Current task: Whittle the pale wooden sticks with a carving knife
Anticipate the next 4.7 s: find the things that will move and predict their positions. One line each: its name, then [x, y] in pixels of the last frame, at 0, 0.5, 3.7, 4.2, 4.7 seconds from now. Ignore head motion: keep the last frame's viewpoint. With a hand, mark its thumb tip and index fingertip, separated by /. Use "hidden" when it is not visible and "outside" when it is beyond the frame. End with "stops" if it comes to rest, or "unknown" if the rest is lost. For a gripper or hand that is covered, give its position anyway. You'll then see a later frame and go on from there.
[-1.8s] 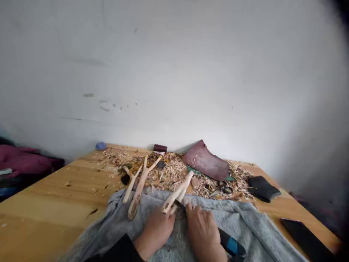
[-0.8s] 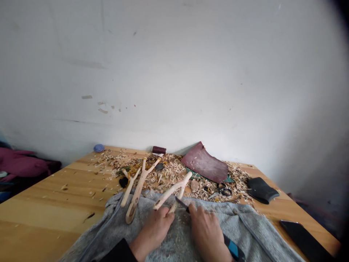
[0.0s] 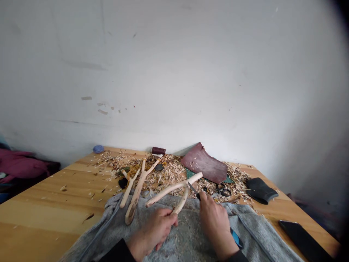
large pale forked wooden stick: [178, 187] [171, 182] [182, 217] stops
black and blue carving knife: [217, 217] [212, 209] outside outside outside
left hand: [179, 213]/[175, 225] [171, 206]/[173, 210] [180, 219]/[175, 217] [177, 217]/[175, 214] [177, 216]/[175, 214]
right hand: [205, 204]/[200, 200] [204, 196]/[202, 194] outside/[216, 250] outside/[212, 252] outside/[210, 251]

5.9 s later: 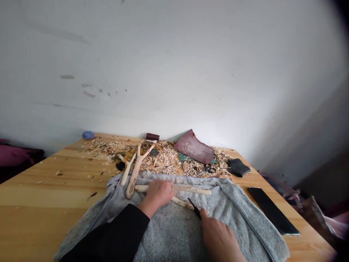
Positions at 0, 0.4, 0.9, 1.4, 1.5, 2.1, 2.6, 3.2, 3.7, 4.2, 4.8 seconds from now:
black and blue carving knife: [212, 230] [210, 233] [209, 234] [207, 233] [205, 233] [212, 232] [211, 231] [210, 230] [207, 232] [212, 232] [212, 233]
right hand: [211, 223]/[201, 215] [206, 227]/[199, 217] [207, 226]/[198, 218] [206, 220]/[198, 219] [203, 219]/[196, 218] [210, 224]/[202, 215] [208, 224]/[200, 220] [211, 221]/[200, 218] [201, 217]/[195, 214] [209, 224]/[201, 216] [209, 225]/[199, 221]

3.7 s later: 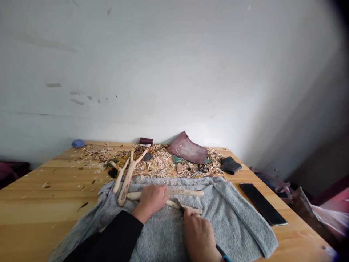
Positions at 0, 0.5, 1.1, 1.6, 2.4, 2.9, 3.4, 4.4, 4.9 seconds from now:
black and blue carving knife: [201, 233] [207, 232] [206, 233] [203, 235] [205, 228] [204, 227] [201, 227] [204, 222] [203, 223]
right hand: [195, 218]/[190, 216] [203, 225]/[196, 217] [203, 225]/[194, 222] [197, 221]/[190, 221] [201, 218]/[196, 219] [202, 220]/[195, 219] [199, 217]/[191, 219] [195, 211]/[193, 216] [194, 214]/[193, 216]

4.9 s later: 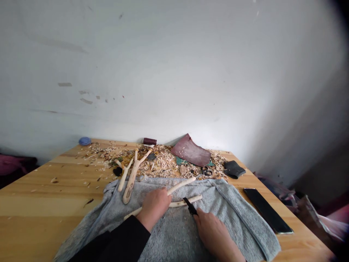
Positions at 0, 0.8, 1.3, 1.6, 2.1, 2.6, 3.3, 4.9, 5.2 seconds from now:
black and blue carving knife: [206, 226] [205, 226] [205, 226] [204, 221] [207, 223] [207, 225] [220, 217] [216, 215] [208, 217]
right hand: [198, 216]/[196, 218] [200, 217]/[196, 219] [203, 218]/[196, 219] [196, 215]/[193, 218] [197, 210]/[198, 217] [200, 215]/[196, 208] [223, 201]/[220, 193] [215, 201]/[207, 201] [199, 205]/[198, 214]

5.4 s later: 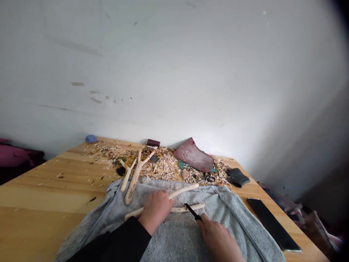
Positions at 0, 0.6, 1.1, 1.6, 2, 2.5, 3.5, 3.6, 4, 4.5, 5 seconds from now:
black and blue carving knife: [211, 233] [210, 231] [209, 230] [209, 228] [207, 227] [199, 223] [206, 225] [205, 223] [203, 226] [209, 227] [208, 228]
right hand: [202, 220]/[200, 225] [200, 220]/[199, 223] [200, 221]/[197, 223] [199, 218]/[196, 221] [199, 217]/[195, 220] [195, 214]/[190, 216] [194, 215]/[194, 219] [194, 214]/[193, 220] [195, 216]/[192, 228] [198, 215]/[198, 220] [198, 217]/[197, 220]

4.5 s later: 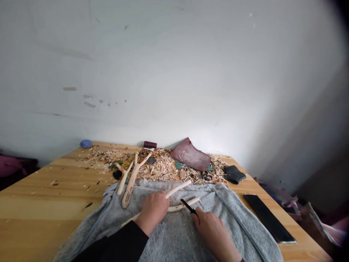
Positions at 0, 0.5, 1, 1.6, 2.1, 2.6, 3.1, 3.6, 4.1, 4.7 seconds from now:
black and blue carving knife: [207, 226] [206, 227] [205, 227] [203, 227] [203, 228] [201, 228] [199, 228] [198, 224] [196, 219] [198, 220]
right hand: [195, 214]/[196, 219] [195, 216]/[195, 219] [197, 215]/[194, 220] [194, 216]/[193, 219] [194, 217]/[193, 219] [198, 218]/[193, 221] [195, 218]/[190, 220] [193, 215]/[189, 217] [193, 212]/[189, 214] [189, 209]/[186, 216]

